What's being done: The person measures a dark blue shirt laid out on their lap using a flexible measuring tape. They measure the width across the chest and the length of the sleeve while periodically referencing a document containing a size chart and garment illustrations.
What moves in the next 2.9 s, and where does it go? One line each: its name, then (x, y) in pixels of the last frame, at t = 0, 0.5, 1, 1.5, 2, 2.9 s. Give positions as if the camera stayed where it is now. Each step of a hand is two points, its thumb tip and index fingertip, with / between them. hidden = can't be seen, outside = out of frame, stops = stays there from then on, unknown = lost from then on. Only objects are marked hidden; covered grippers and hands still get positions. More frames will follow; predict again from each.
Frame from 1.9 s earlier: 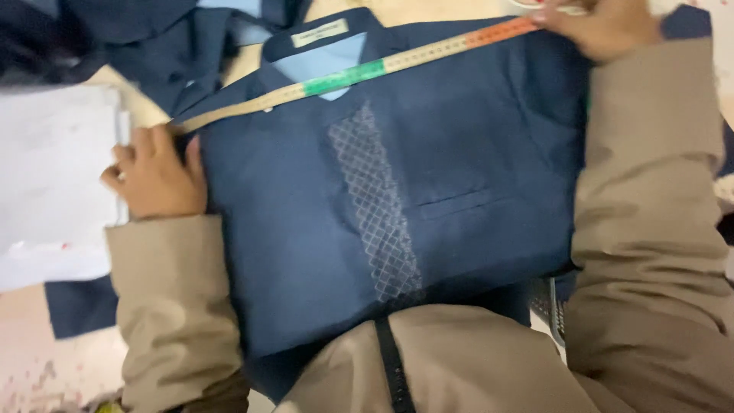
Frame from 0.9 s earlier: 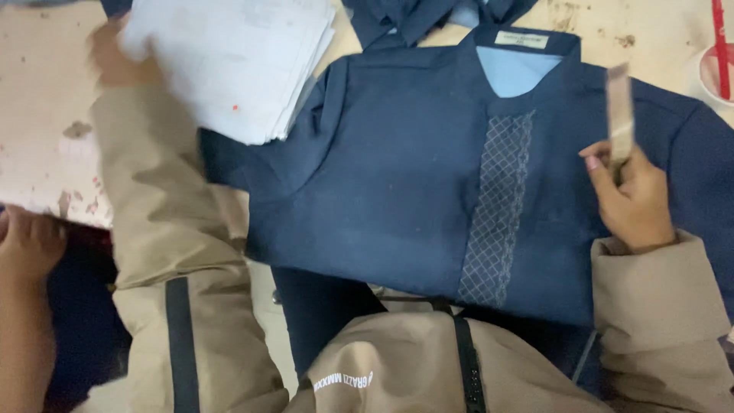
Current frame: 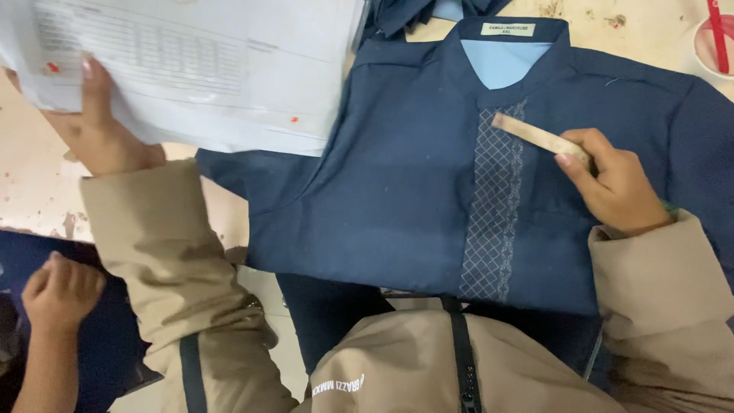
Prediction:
stack of size chart papers: (195, 63) (193, 74) (470, 90) (488, 111) (503, 94) (501, 98)
left hand: (48, 262)/(54, 268) (94, 194)/(114, 142) (357, 111)/(337, 73) (406, 141)/(392, 111) (383, 141)/(375, 111) (382, 137)/(371, 107)
right hand: (566, 157)/(557, 145) (547, 156)/(543, 144) (588, 109)/(570, 100) (590, 139)/(581, 110) (599, 141)/(614, 99) (594, 146)/(610, 97)

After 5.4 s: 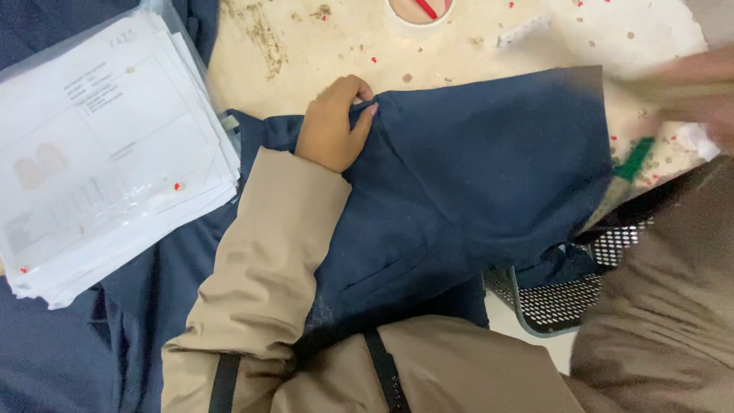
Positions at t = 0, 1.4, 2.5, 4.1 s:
multicolored measuring tape: hidden (465, 92) (467, 93) (529, 65)
dark blue shirt with patterned placket: (373, 229) (330, 259) stops
left hand: (373, 105)/(371, 100) (370, 97)/(369, 104) (370, 98)/(362, 103) (327, 70)/(305, 34)

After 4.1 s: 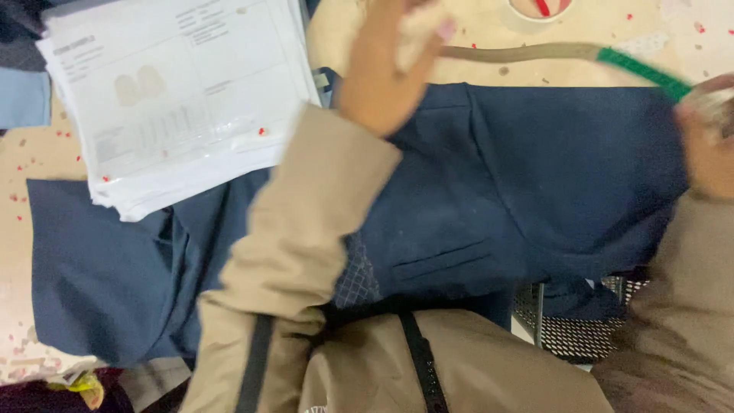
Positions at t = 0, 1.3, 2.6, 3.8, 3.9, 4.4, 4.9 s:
multicolored measuring tape: (631, 64) (604, 69) (603, 66) (598, 60) stops
stack of size chart papers: (178, 89) (286, 78) (295, 74) (270, 59) stops
left hand: (443, 29)/outside (171, 80)/(107, 48) (182, 107)/(150, 50) (166, 101)/(130, 55) (167, 103)/(135, 60) (166, 101)/(131, 58) (167, 102)/(128, 58)
right hand: (683, 105)/(716, 78) (634, 130)/(651, 118) stops

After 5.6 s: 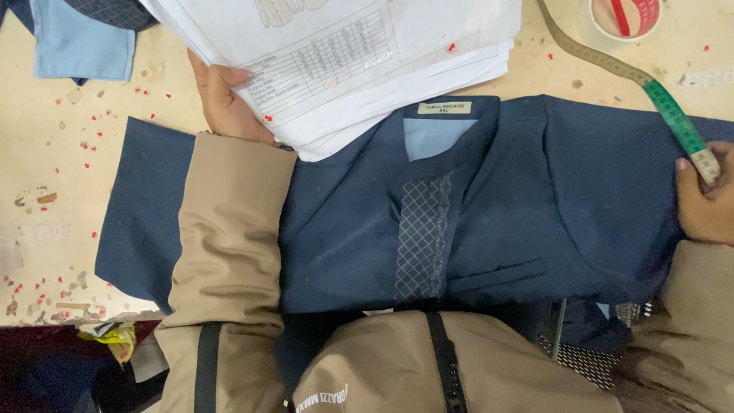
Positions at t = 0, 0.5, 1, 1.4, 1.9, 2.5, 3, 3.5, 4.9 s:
multicolored measuring tape: (654, 89) (653, 88) (654, 88) (654, 89) (655, 90) (642, 72) (492, 111) (492, 138) (455, 108)
stack of size chart papers: (349, 50) (348, 47) (348, 46) (350, 46) (250, 31) (49, 66) (16, 56) stops
tape roll with red pen: (622, 16) (622, 16) (622, 16) (622, 16) (622, 16) (622, 16) (622, 16) outside outside
left hand: (243, 75)/(216, 24) (243, 73)/(213, 20) (242, 74)/(209, 17) (243, 74)/(216, 20) (158, 59)/(133, 14) (62, 16)/outside (477, 157)/(483, 132) (448, 122)/(451, 117) (428, 81)/(425, 66)
right hand: (681, 160)/(703, 147) (682, 157)/(700, 150) (684, 158)/(701, 149) (684, 158)/(703, 148) (685, 158)/(705, 148) (669, 138)/(696, 125) (497, 123)/(476, 136) outside outside

